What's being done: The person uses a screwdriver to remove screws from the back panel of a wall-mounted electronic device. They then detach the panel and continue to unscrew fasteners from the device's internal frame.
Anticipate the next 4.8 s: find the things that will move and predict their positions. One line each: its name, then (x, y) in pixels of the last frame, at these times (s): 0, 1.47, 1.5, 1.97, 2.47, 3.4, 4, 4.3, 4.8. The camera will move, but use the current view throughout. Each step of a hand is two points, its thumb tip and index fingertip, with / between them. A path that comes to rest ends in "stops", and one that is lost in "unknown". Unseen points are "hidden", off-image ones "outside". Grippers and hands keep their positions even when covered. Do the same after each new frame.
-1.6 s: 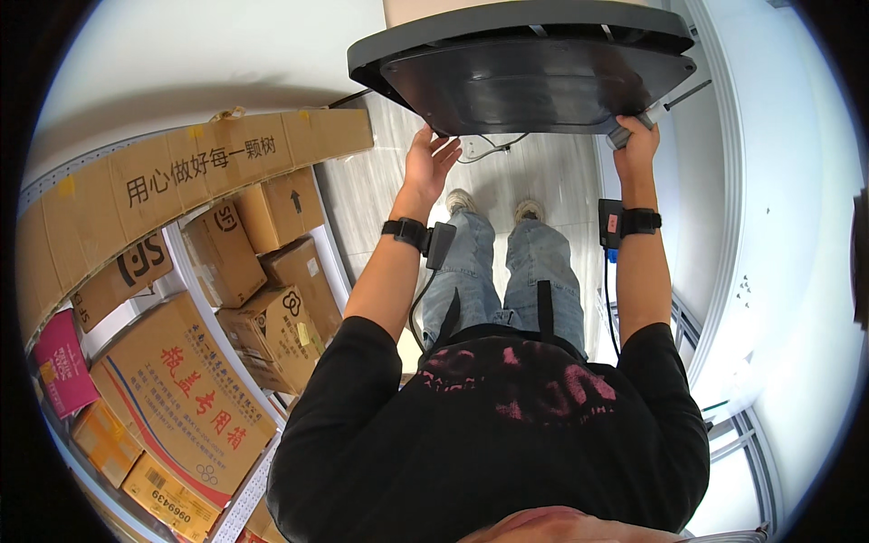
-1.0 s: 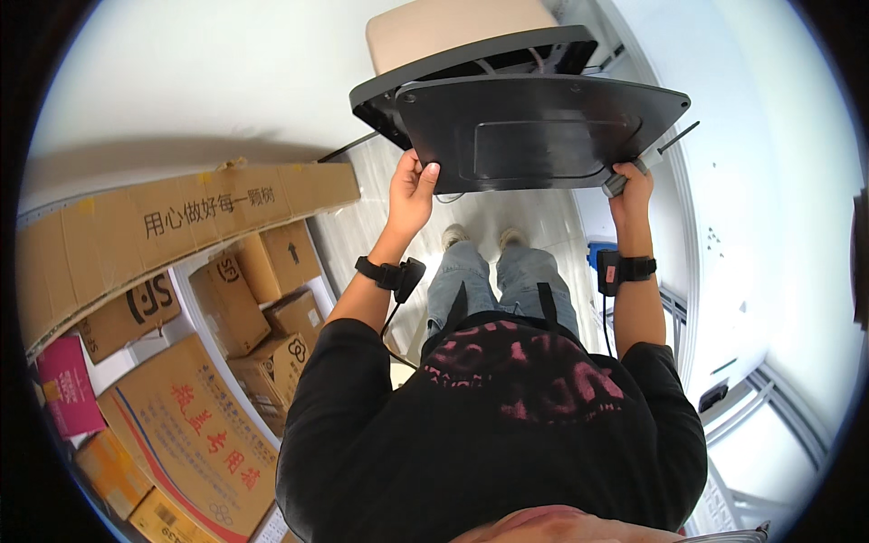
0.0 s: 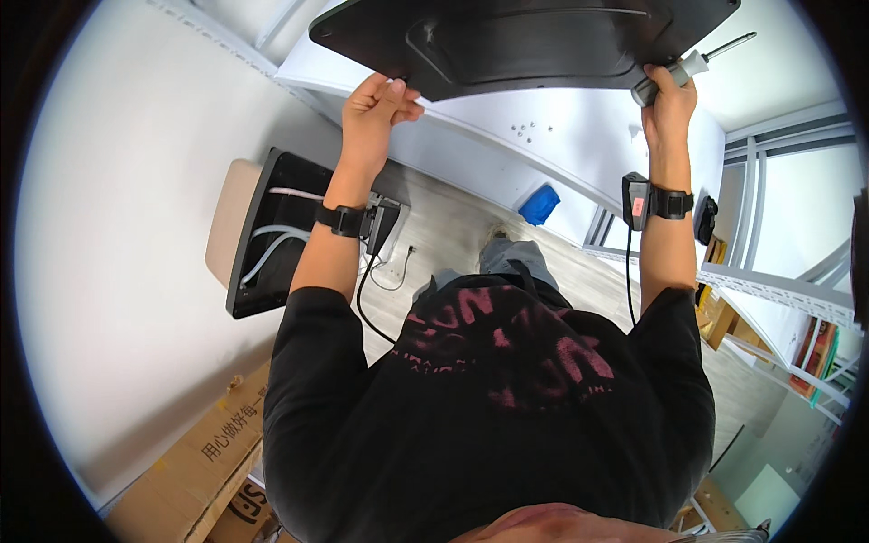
black plastic back panel: (527, 38) (576, 63) (577, 61) (560, 42) (549, 29) (403, 31) (403, 29) (403, 25) (389, 26)
grey-handled screwdriver: (690, 68) (673, 113) (674, 112) (662, 100) (652, 81) (505, 8) (499, 5) outside (480, 14)
left hand: (400, 82)/(403, 88) (495, 106)/(510, 97) (498, 107)/(513, 96) (500, 113)/(518, 98) (438, 57)/(433, 46) (356, 96)/(349, 95) (360, 95)/(345, 91) (363, 94)/(348, 90) (385, 215)/(382, 205)
right hand: (651, 65)/(658, 57) (658, 100)/(669, 92) (655, 99)/(666, 91) (632, 94)/(640, 87) (620, 76)/(627, 69) (487, 24)/(489, 14) (486, 25)/(486, 16) (499, 13)/(497, 4) (466, 38)/(467, 29)

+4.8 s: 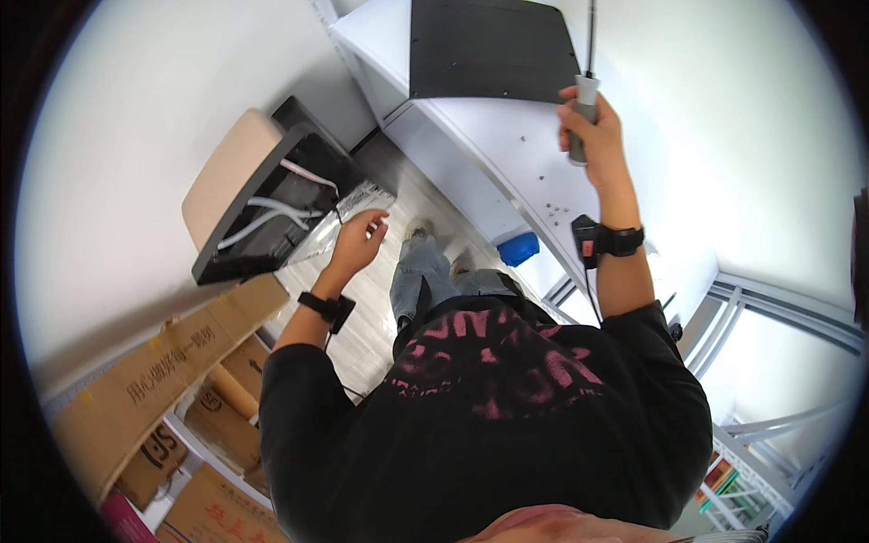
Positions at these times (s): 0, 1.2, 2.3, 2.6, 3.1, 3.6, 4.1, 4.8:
grey-handled screwdriver: (587, 92) (410, 204) (399, 213) stops
left hand: (384, 227)/(385, 215) (377, 203)/(380, 197) (370, 185)/(377, 182) (368, 183)/(376, 179) (368, 180)/(375, 177) (382, 186)/(386, 195) (387, 185)/(390, 193) (391, 198)/(393, 204)
right hand: (561, 110)/(563, 97) (420, 217)/(415, 202) (418, 220)/(403, 215) (417, 218)/(401, 216) (412, 219)/(399, 215) (400, 227)/(401, 210) (410, 230)/(414, 216) (405, 232)/(411, 222)

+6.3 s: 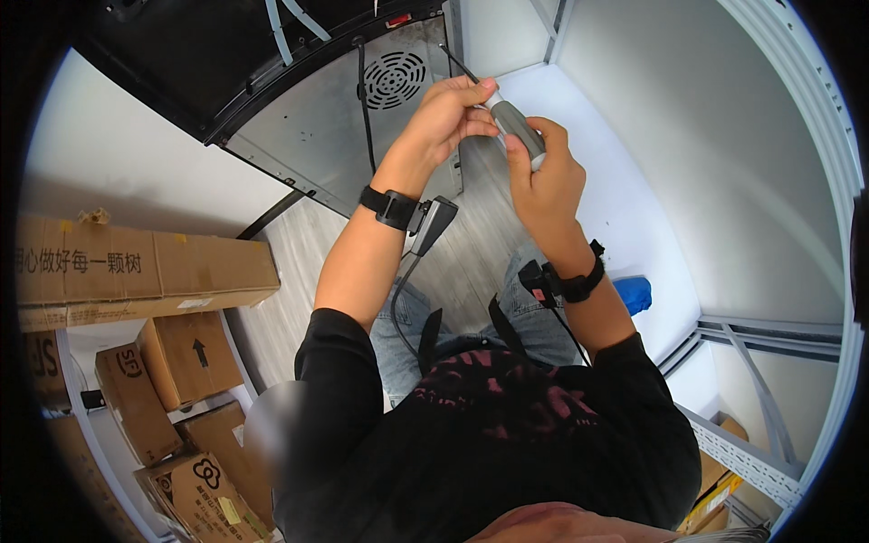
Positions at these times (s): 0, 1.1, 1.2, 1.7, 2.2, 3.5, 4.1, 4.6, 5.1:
grey-handled screwdriver: (496, 102) (491, 105) (488, 109) (490, 113) (491, 112) (496, 118) (508, 125) (608, 177) (598, 223)
left hand: (493, 75)/(493, 94) (491, 78)/(491, 97) (490, 81)/(487, 98) (491, 92)/(490, 105) (493, 90)/(494, 95) (433, 53)/(447, 55) (444, 50)/(456, 54) (531, 154)/(532, 160) (566, 218)/(567, 218)
right hand: (500, 151)/(520, 127) (509, 157)/(518, 134) (505, 158)/(513, 134) (502, 158)/(523, 124) (508, 154)/(531, 122) (508, 159)/(522, 130) (518, 169)/(533, 140) (615, 204)/(609, 189) (596, 242)/(596, 232)

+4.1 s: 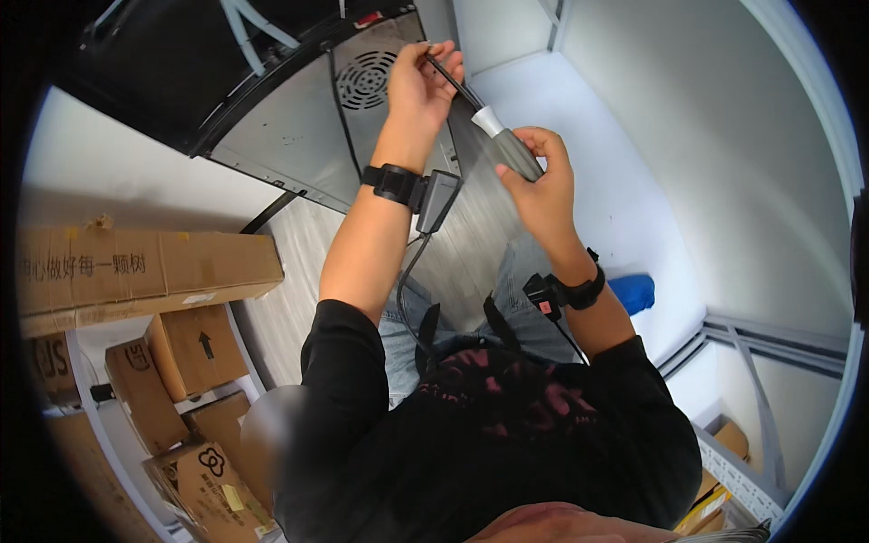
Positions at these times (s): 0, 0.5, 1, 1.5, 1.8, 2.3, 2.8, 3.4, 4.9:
grey-handled screwdriver: (487, 122) (604, 171) (598, 217) (600, 239) (588, 241) (602, 208) (509, 142) (475, 142) (477, 125)
small silver screw: (426, 56) hidden hidden hidden (572, 222) hidden hidden hidden hidden
left hand: (420, 46)/(433, 49) (523, 148)/(524, 154) (565, 211)/(566, 211) (579, 218)/(580, 215) (577, 219)/(579, 214) (551, 202)/(549, 200) (462, 138)/(467, 151) (434, 82)/(453, 84) (444, 80)/(450, 91)
right hand: (500, 168)/(515, 137) (612, 199)/(606, 183) (596, 236)/(596, 225) (593, 258)/(596, 248) (581, 260)/(586, 249) (596, 228)/(600, 217) (528, 163)/(515, 155) (496, 171)/(494, 154) (493, 165)/(512, 147)

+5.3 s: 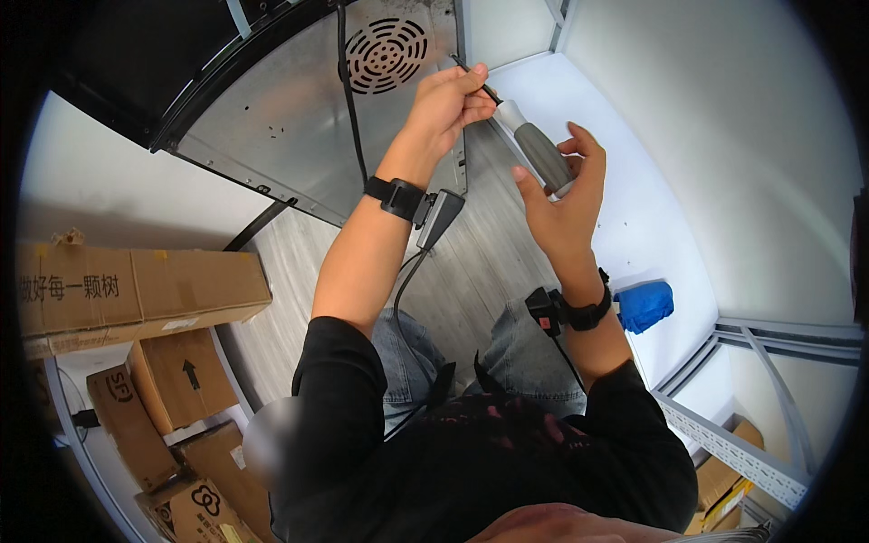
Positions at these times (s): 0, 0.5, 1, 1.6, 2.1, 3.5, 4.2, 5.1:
grey-handled screwdriver: (509, 117) (508, 120) (514, 122) (516, 130) (548, 156) (625, 262) (525, 140) (288, 233)
small silver screw: (452, 56) (453, 55) (452, 57) (451, 57) (471, 82) (588, 228) hidden hidden
left hand: (482, 66)/(483, 84) (478, 68)/(485, 76) (485, 70)/(493, 79) (488, 76)/(484, 75) (468, 80)/(491, 83) (587, 230)/(588, 226) (443, 179)/(450, 173) (239, 163)/(263, 151)
right hand: (527, 160)/(559, 135) (526, 168)/(559, 139) (533, 174)/(561, 143) (533, 175)/(551, 154) (572, 196)/(581, 178) (636, 282)/(633, 278) (553, 190)/(538, 159) (310, 285)/(311, 249)

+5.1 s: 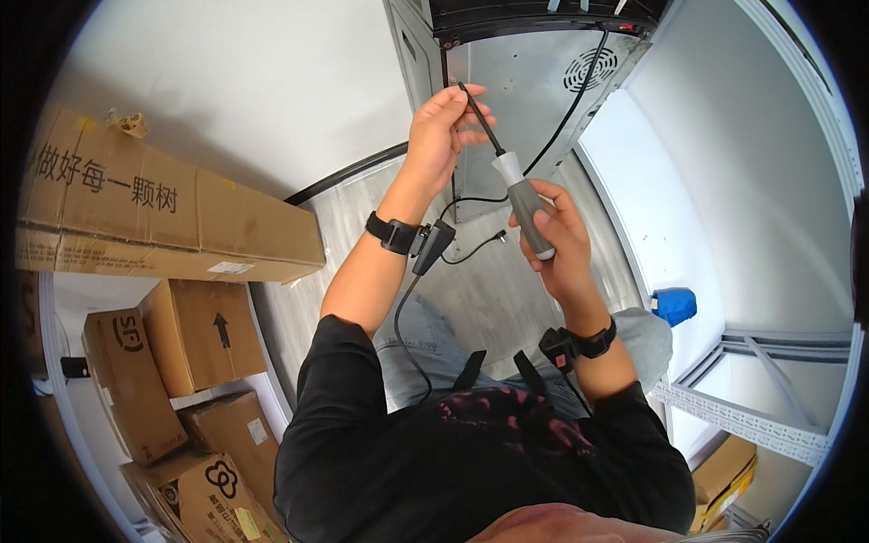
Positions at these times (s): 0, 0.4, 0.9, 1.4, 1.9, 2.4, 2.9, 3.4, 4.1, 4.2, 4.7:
left hand: (460, 93)/(482, 93) (457, 94)/(476, 95) (458, 93)/(479, 93) (459, 91)/(480, 93) (471, 92)/(484, 104) (475, 96)/(486, 111) (476, 93)/(488, 110) (479, 94)/(489, 113) (473, 94)/(488, 108) stops
right hand: (539, 213)/(527, 187) (539, 208)/(523, 187) (545, 204)/(524, 188) (519, 214)/(526, 181) (519, 223)/(552, 187) (524, 216)/(553, 188) (531, 216)/(557, 190) (533, 210)/(561, 180) (522, 225)/(559, 188) (520, 224)/(556, 190) (526, 217)/(555, 185)

